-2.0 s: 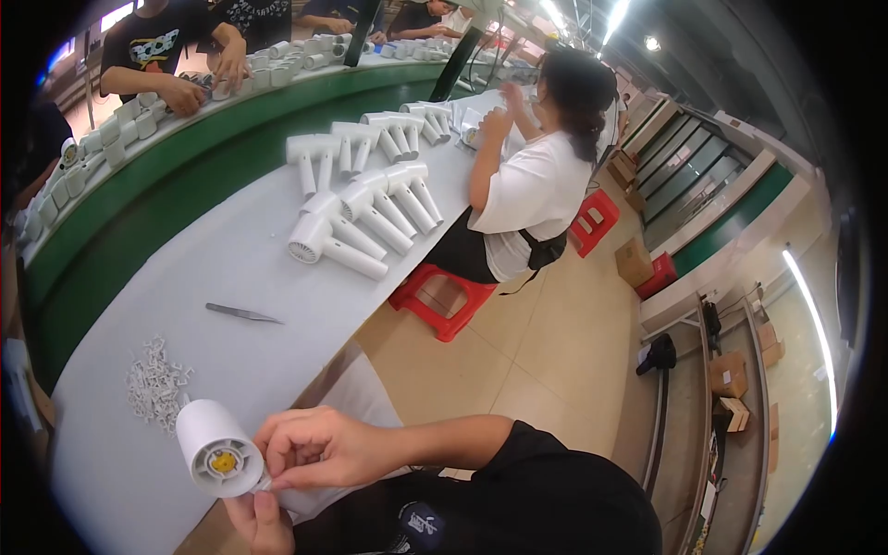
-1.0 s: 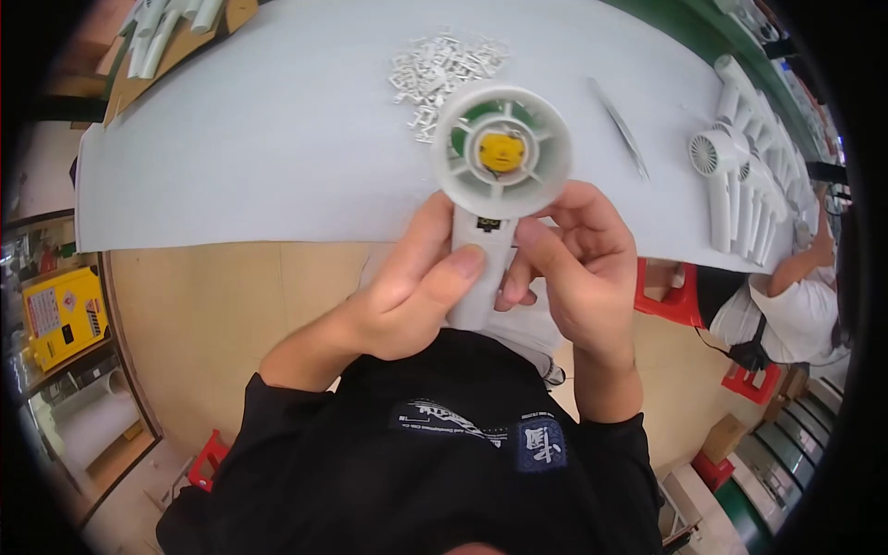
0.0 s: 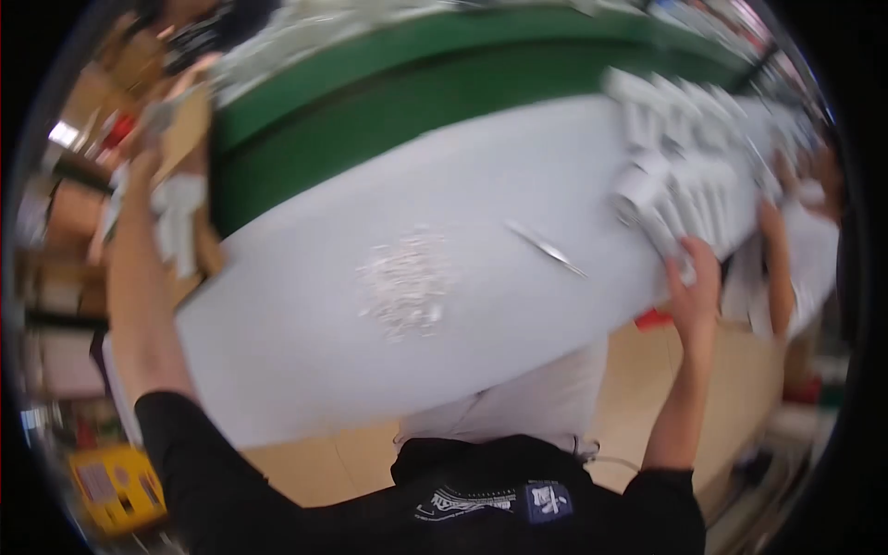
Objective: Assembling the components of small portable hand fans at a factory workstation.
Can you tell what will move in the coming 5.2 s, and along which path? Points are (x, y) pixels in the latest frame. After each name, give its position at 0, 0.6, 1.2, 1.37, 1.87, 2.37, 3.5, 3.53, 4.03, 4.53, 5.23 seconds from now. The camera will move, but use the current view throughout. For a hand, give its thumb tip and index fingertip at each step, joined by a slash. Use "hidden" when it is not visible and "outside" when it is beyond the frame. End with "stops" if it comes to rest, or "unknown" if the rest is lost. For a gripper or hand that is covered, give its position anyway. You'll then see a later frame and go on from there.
white handheld fan: (649, 211) (637, 216) (308, 419) (323, 400) (437, 351) (453, 359) (484, 391) (484, 391) (477, 404) (482, 402) (455, 383)
small white plastic button: hidden hidden hidden (451, 283) (484, 378) (485, 396) (489, 440) (489, 440) (487, 452) hidden hidden
left hand: (154, 132)/(153, 119) (180, 109)/(170, 112) (329, 420)/(334, 383) (343, 417)/(344, 382) (420, 391)/(457, 369) (438, 400)/(480, 378) (482, 440)/(508, 393) (481, 441)/(508, 394) (484, 458)/(507, 416) (485, 451)/(505, 416) (464, 427)/(483, 394)
right hand: (677, 260)/(686, 239) (642, 254)/(654, 238) (453, 315)/(454, 302) (472, 286)/(472, 276) (497, 385)/(491, 370) (498, 400)/(500, 391) (496, 448)/(511, 434) (496, 448)/(511, 434) (500, 452)/(505, 447) (499, 453)/(507, 414) (481, 431)/(471, 392)

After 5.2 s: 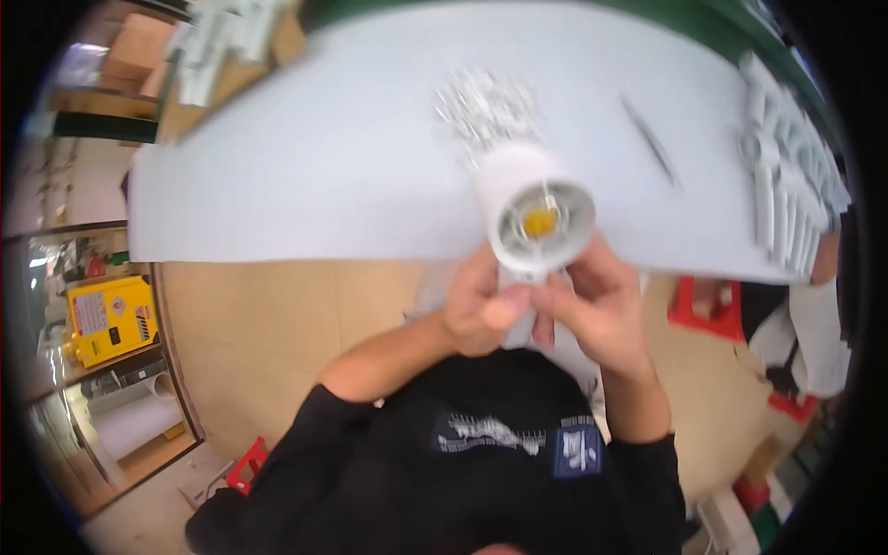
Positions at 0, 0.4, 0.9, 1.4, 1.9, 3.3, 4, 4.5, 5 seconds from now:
white handheld fan: (531, 233) (203, 29) outside outside hidden hidden hidden hidden hidden
white handheld fan: (762, 173) (762, 173) (756, 189) (758, 216) (693, 156) (451, 184) (459, 183) (509, 198) (487, 203)
small white plastic button: hidden hidden hidden hidden hidden (543, 161) (576, 174) (568, 259) (560, 279)
left hand: (523, 292)/(557, 260) (237, 50)/(235, 49) outside outside outside (486, 230)/(487, 190) (489, 232)/(486, 195) (530, 259)/(535, 207) (548, 286)/(526, 225)
right hand: (538, 306)/(543, 254) (747, 215)/(765, 199) (744, 235)/(754, 228) (730, 274)/(733, 256) (673, 240)/(677, 210) (557, 173)/(562, 164) (574, 187)/(579, 176) (572, 269)/(579, 247) (569, 293)/(576, 272)

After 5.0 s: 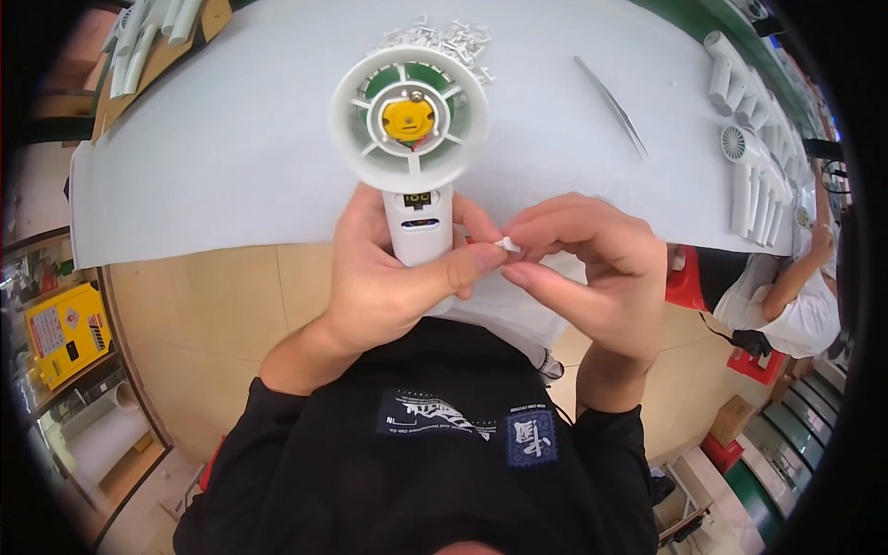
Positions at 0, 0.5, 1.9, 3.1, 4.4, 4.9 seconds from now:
white handheld fan: (413, 160) (471, 161) (445, 188) outside outside hidden
white handheld fan: (740, 161) (740, 161) (740, 161) (736, 162) (724, 173) (735, 168)
small white plastic button: (506, 246) (478, 243) hidden hidden hidden hidden
left hand: (494, 254)/(464, 185) (509, 266)/(496, 192) (415, 252)/(442, 168) outside outside outside
right hand: (518, 261)/(525, 236) (498, 254)/(500, 232) (457, 259)/(459, 209) (729, 212)/(750, 208) (712, 209)/(720, 208) (716, 209)/(720, 207)

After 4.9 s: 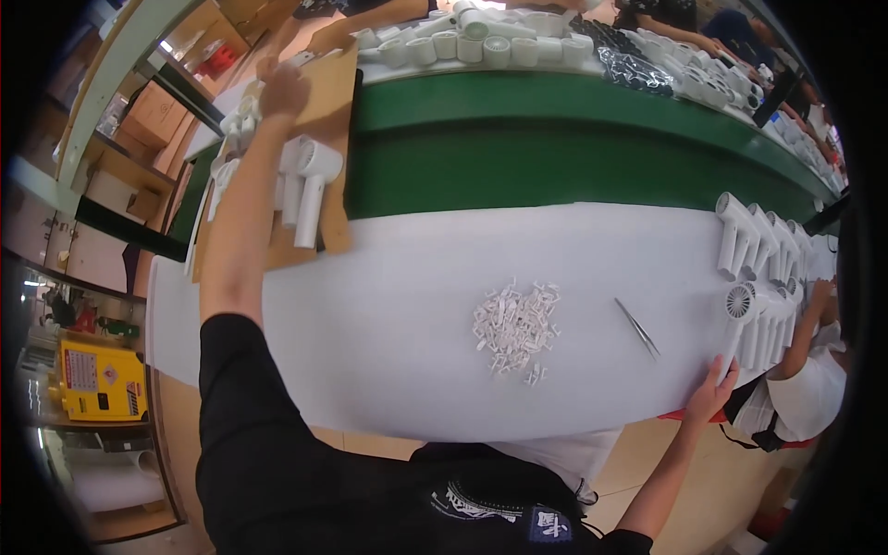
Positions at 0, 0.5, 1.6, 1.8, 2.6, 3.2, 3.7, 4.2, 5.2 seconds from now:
white handheld fan: (737, 316) (520, 401) (559, 407) (553, 414) (536, 440) (555, 438) (551, 443) (549, 454) (540, 464)
small white plastic button: hidden hidden (570, 387) (559, 397) (579, 423) (556, 428) (544, 440) (544, 456) (534, 470)
left hand: (308, 83)/(300, 80) (482, 368)/(472, 328) (545, 400)/(539, 367) (544, 411)/(539, 375) (483, 393)/(534, 394) (511, 414)/(561, 395) (527, 435)/(566, 410) (529, 463)/(560, 419) (526, 488)/(550, 442)
right hand: (719, 359)/(724, 352) (511, 410)/(512, 368) (578, 395)/(567, 375) (569, 406)/(559, 389) (582, 426)/(582, 413) (562, 438)/(569, 426) (552, 443)/(559, 438) (547, 460)/(563, 449) (538, 479)/(565, 449)

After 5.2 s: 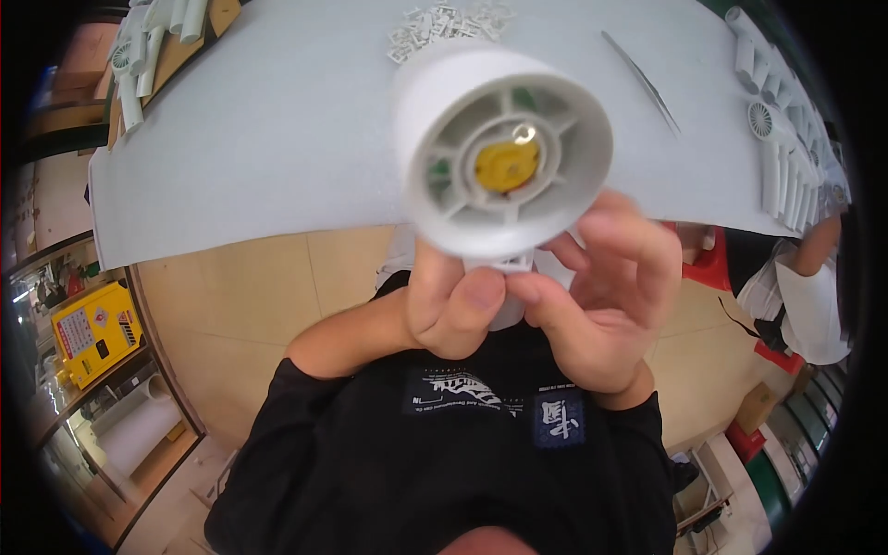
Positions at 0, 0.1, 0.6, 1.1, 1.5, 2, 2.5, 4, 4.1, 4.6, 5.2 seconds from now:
white handheld fan: (502, 180) (511, 178) (539, 191) (526, 199) (525, 208) (510, 202) (154, 37) hidden hidden hidden hidden
white handheld fan: (766, 139) (766, 139) (766, 139) (766, 139) (766, 139) (766, 139) (766, 139) (528, 21) (456, 44) (379, 100) (414, 101)
small white plastic button: (511, 264) (509, 265) (525, 280) (511, 292) (509, 302) hidden hidden hidden hidden hidden hidden
left hand: (496, 297)/(536, 220) (491, 279)/(525, 195) (495, 272)/(534, 203) (499, 302)/(523, 189) (510, 319)/(520, 191) (512, 309)/(545, 226) (184, 66)/(177, 49) (526, 104)/(530, 57) (400, 94)/(422, 76) (399, 129)/(410, 100) (437, 127)/(446, 101)
right hand: (520, 285)/(566, 213) (532, 266)/(570, 234) (531, 283)/(556, 260) (520, 308)/(546, 291) (524, 318)/(543, 298) (522, 299)/(512, 229) (582, 200)/(579, 183) (485, 122)/(516, 65) (435, 215)/(443, 136) (561, 74)/(568, 68) (509, 89)/(520, 84)

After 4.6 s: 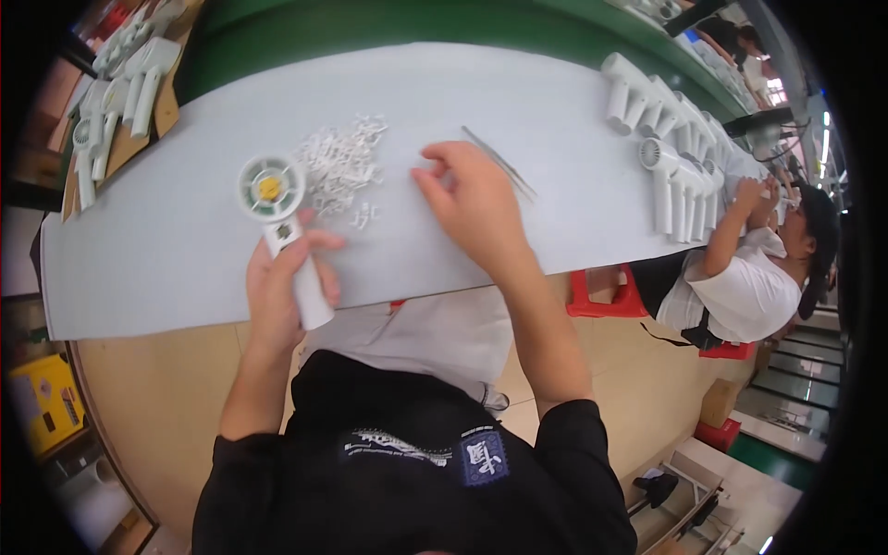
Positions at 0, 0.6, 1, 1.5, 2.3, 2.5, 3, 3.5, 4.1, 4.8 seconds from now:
white handheld fan: (279, 219) (310, 214) (317, 217) (383, 232) (431, 260) (427, 266) (415, 288) (404, 292) (405, 292) (417, 287)
small white plastic button: hidden (371, 182) (403, 223) (413, 282) (411, 315) (406, 321) (408, 352) (404, 353) (403, 358) (410, 348)
left hand: (296, 240)/(306, 212) (324, 237)/(332, 212) (361, 253)/(341, 216) (398, 298)/(400, 250) (426, 344)/(429, 273) (409, 332)/(427, 280) (400, 340)/(432, 274) (393, 364)/(423, 268) (397, 368)/(425, 271) (398, 356)/(433, 272)
right hand: (428, 172)/(434, 165) (385, 193)/(393, 188) (416, 231)/(408, 219) (425, 290)/(416, 272) (419, 326)/(427, 310) (419, 334)/(426, 325) (407, 362)/(414, 315) (406, 369)/(420, 350) (415, 368)/(416, 349) (413, 353)/(419, 307)

